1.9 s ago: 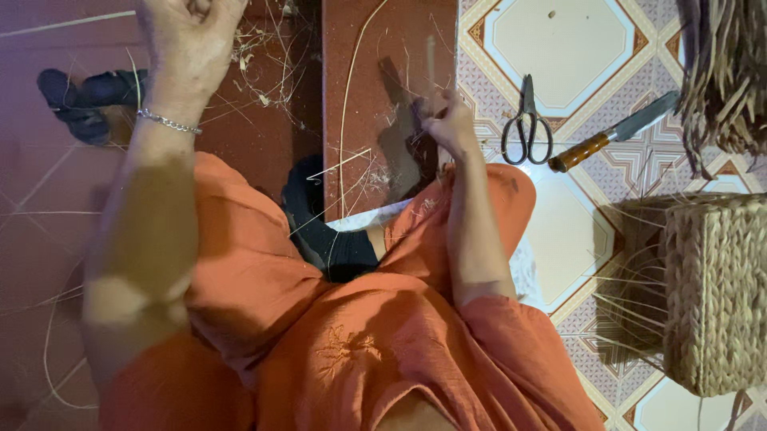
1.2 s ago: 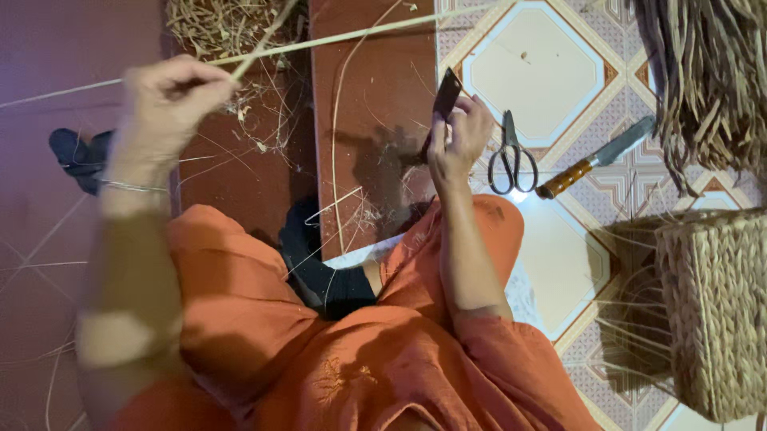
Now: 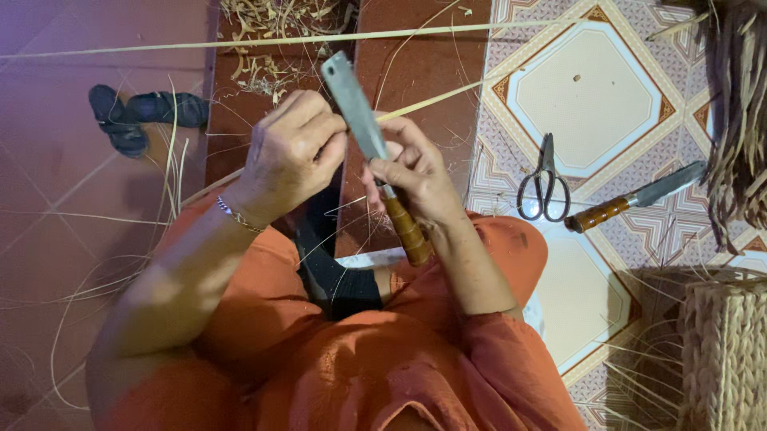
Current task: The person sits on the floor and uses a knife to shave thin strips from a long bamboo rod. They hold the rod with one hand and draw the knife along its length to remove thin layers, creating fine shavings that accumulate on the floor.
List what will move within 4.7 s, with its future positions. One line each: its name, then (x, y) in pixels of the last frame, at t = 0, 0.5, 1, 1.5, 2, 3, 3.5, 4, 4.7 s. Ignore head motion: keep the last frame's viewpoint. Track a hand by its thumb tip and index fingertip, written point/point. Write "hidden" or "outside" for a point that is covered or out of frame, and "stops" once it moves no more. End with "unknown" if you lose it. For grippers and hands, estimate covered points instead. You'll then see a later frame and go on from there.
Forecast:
square-tipped knife with wooden handle: (378, 162) (441, 131) (371, 157) (430, 131) (426, 131) (446, 130) (479, 119) (442, 122) (522, 103)
long thin bamboo strip: (389, 115) (347, 114) (390, 112) (347, 109) (339, 108) (332, 95) (344, 86) (342, 93) (343, 74)
left hand: (341, 131)/(341, 129) (287, 124)/(282, 128) (325, 145)/(329, 125) (282, 122)/(288, 125) (274, 129)/(275, 102) (260, 109)/(265, 108) (264, 109)/(267, 107) (268, 111)/(273, 107) (247, 105)/(252, 103)
right hand: (375, 162)/(372, 121) (442, 123)/(448, 85) (370, 158)/(369, 114) (429, 126)/(432, 91) (423, 125)/(427, 95) (447, 126)/(442, 78) (483, 121)/(476, 56) (435, 124)/(471, 58) (516, 100)/(563, 64)

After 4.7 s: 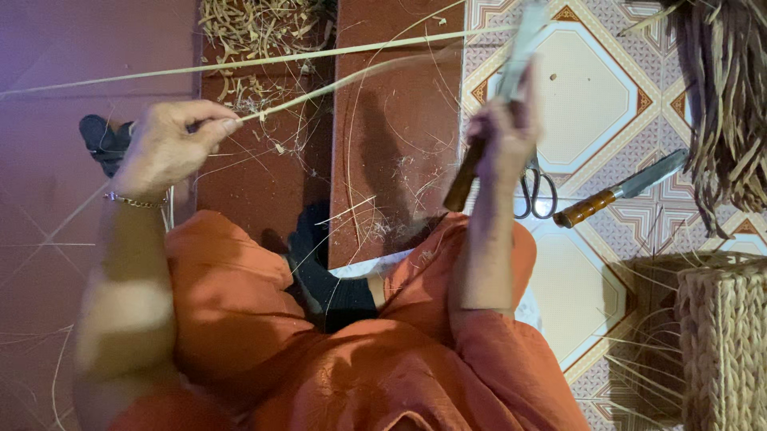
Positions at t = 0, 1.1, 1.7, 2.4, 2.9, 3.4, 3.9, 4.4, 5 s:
square-tipped knife with wooden handle: (500, 105) (563, 123) (552, 137) (474, 138) (418, 147) (389, 161) (421, 149) (386, 165) (371, 172)
long thin bamboo strip: (324, 90) (374, 104) (435, 125) (403, 57) (429, 84) (419, 94) (390, 110) (398, 106) (398, 117)
left hand: (231, 126)/(237, 123) (222, 141)/(225, 141) (359, 177)/(355, 113) (293, 115)/(297, 115) (333, 145)/(332, 143) (335, 136)/(336, 139) (333, 145)/(334, 145) (341, 148)/(337, 142) (338, 151)/(339, 161)
right hand: (493, 103)/(536, 65) (588, 111)/(595, 68) (564, 145)/(557, 78) (479, 123)/(483, 77) (412, 130)/(409, 98) (386, 145)/(374, 105) (422, 130)/(408, 98) (386, 151)/(375, 120) (371, 166)/(364, 133)

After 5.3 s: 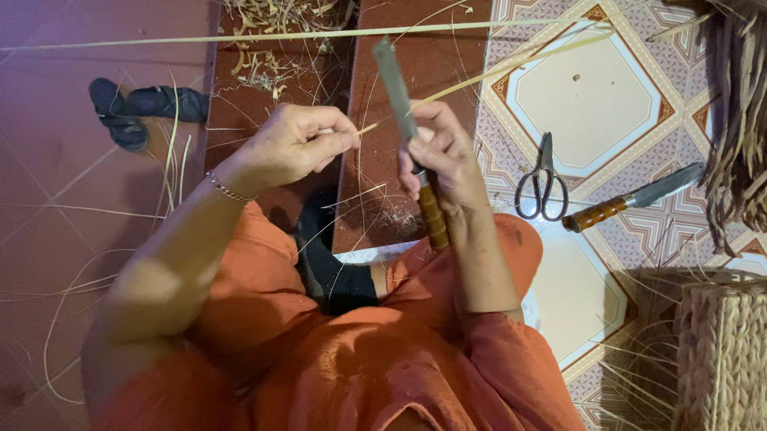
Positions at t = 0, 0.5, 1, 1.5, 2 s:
square-tipped knife with wooden handle: (412, 146) (464, 127) (374, 168) (458, 129) (446, 132)
long thin bamboo strip: (419, 103) (404, 101) (412, 113) (399, 106) (401, 95)
left hand: (349, 142)/(352, 150) (324, 136)/(327, 137) (336, 145)/(332, 145) (314, 138)/(313, 137) (294, 134)/(303, 131)
right hand: (409, 142)/(407, 113) (459, 122)/(457, 71) (373, 161)/(364, 129) (456, 121)/(452, 84) (451, 123)/(457, 86)

